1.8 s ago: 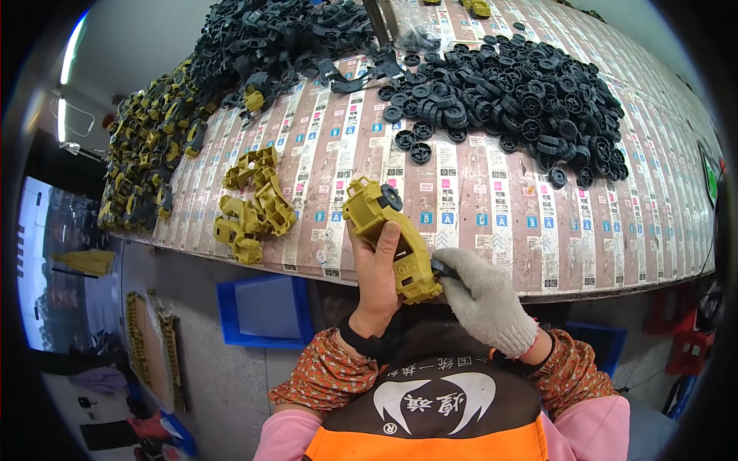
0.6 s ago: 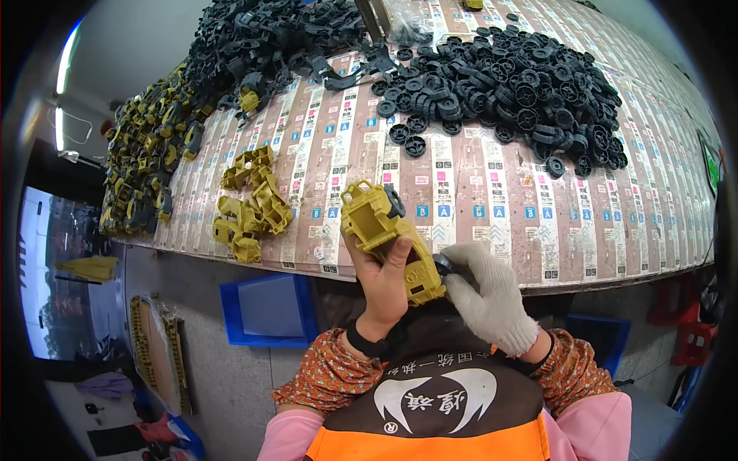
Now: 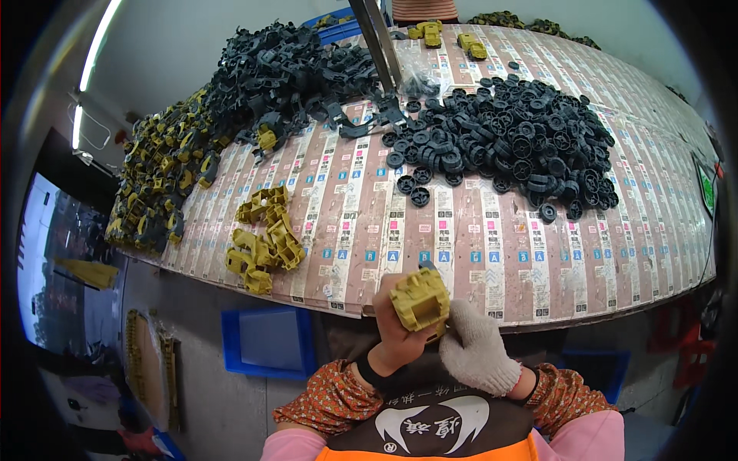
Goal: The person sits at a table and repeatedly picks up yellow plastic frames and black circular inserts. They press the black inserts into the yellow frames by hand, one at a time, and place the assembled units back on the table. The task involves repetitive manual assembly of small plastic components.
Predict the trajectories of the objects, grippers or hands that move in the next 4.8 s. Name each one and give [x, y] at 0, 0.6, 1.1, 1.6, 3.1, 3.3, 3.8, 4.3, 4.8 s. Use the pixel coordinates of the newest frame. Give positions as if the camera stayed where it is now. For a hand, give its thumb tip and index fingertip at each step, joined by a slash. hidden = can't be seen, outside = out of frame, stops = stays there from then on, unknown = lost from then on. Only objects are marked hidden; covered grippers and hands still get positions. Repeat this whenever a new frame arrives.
yellow plastic toy car frame: [421, 302] [440, 312] [429, 283] [436, 302] [432, 307] [432, 302] [420, 288] [421, 287] [426, 292]
black plastic wheel: hidden hidden [536, 255] [512, 238] hidden [450, 259] [426, 241] [428, 241] hidden
black plastic wheel: hidden hidden hidden hidden hidden [547, 197] [457, 305] [460, 309] hidden
left hand: [447, 319]/[406, 281] [451, 316]/[449, 254] [399, 245]/[431, 236] [431, 267]/[441, 257] [443, 278]/[432, 251] [433, 269]/[430, 251] [409, 255]/[417, 244] [419, 263]/[396, 230] [436, 279]/[397, 236]
right hand: [450, 331]/[440, 306] [474, 311]/[474, 262] [526, 255]/[528, 244] [511, 249]/[507, 228] [550, 189]/[548, 181] [537, 204]/[540, 200] [464, 317]/[462, 305] [464, 321]/[464, 310] [468, 337]/[459, 320]

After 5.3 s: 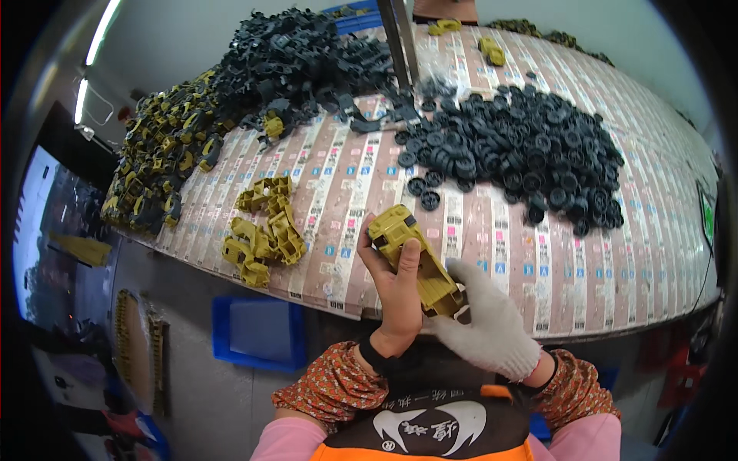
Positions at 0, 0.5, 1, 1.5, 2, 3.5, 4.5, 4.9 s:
yellow plastic toy car frame: [417, 262] [465, 93] [466, 58] stops
yellow plastic toy car frame: [286, 235] [286, 235] [286, 235] [291, 200] [367, 281] [377, 299] [393, 291] [407, 297]
black plastic wheel: [429, 201] [429, 201] [429, 201] [434, 201] [436, 225] [386, 256] [389, 244] [404, 254]
black plastic wheel: [416, 186] [416, 186] [416, 186] [416, 186] [416, 186] [413, 190] [431, 312] hidden
left hand: [416, 243]/[376, 217] [296, 223]/[290, 203] [283, 225]/[268, 209] [293, 210]/[276, 174] [351, 249]/[377, 251] [378, 270]/[376, 259] [395, 269]/[378, 252] [411, 291]/[389, 255]
right hand: [441, 318]/[454, 273] [461, 104]/[470, 107] [461, 95]/[470, 81] [444, 197]/[447, 189] [437, 223]/[445, 212] [422, 189]/[421, 180] [447, 329]/[435, 302] [429, 350]/[438, 319]

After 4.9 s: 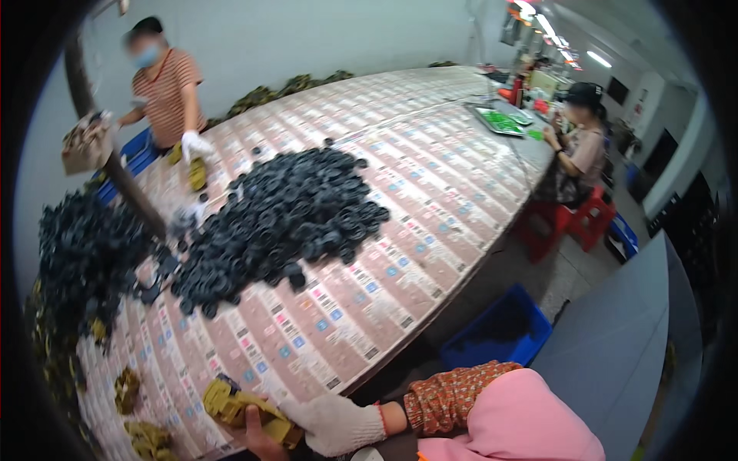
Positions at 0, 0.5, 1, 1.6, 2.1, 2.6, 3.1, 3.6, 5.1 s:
yellow plastic toy car frame: [251, 413] [283, 428] [251, 396] [292, 379] [279, 386] [275, 392] [297, 404] [304, 405] [262, 407]
black plastic wheel: hidden hidden hidden hidden [301, 308] [302, 302] [285, 366] hidden [234, 379]
black plastic wheel: hidden hidden hidden hidden [267, 361] [267, 361] [267, 361] [267, 361] [276, 412]
left hand: [251, 406]/[219, 391] [277, 415]/[252, 374] [242, 390]/[240, 370] [286, 376]/[279, 360] [264, 378]/[258, 364] [253, 385]/[257, 371] [290, 397]/[258, 376] [314, 403]/[264, 380] [235, 398]/[237, 389]
right hand: [304, 435]/[289, 411] [294, 408]/[280, 384] [309, 301]/[306, 286] [320, 291]/[302, 254] [320, 290]/[306, 278] [311, 301]/[304, 291] [290, 371]/[281, 358] [311, 392]/[292, 378] [305, 410]/[288, 395]

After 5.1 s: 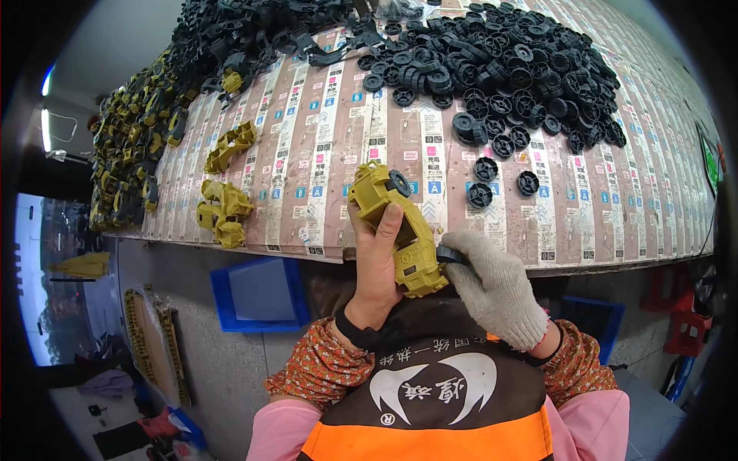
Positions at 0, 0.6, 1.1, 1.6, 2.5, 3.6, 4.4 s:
yellow plastic toy car frame: [399, 230] [404, 229] [424, 27] outside stops
yellow plastic toy car frame: [228, 198] [228, 198] [228, 198] [230, 197] [313, 155] stops
yellow plastic toy car frame: [220, 225] [220, 225] [220, 225] [230, 224] [259, 158] [282, 181] [406, 265]
black plastic wheel: [480, 195] [480, 195] [480, 195] [480, 195] [478, 195] [476, 226] [436, 200]
left hand: [389, 205]/[392, 196] [425, 226]/[339, 184] [269, 176]/[257, 151] [225, 200]/[210, 197] [278, 163]/[258, 145] [262, 175]/[272, 164] [404, 242]/[419, 233]
right hand: [456, 267]/[453, 239] [445, 282]/[439, 241] [420, 38]/[433, 52] [421, 8]/[425, 8] [497, 195]/[492, 177] [484, 238]/[477, 216] [444, 211]/[436, 190]

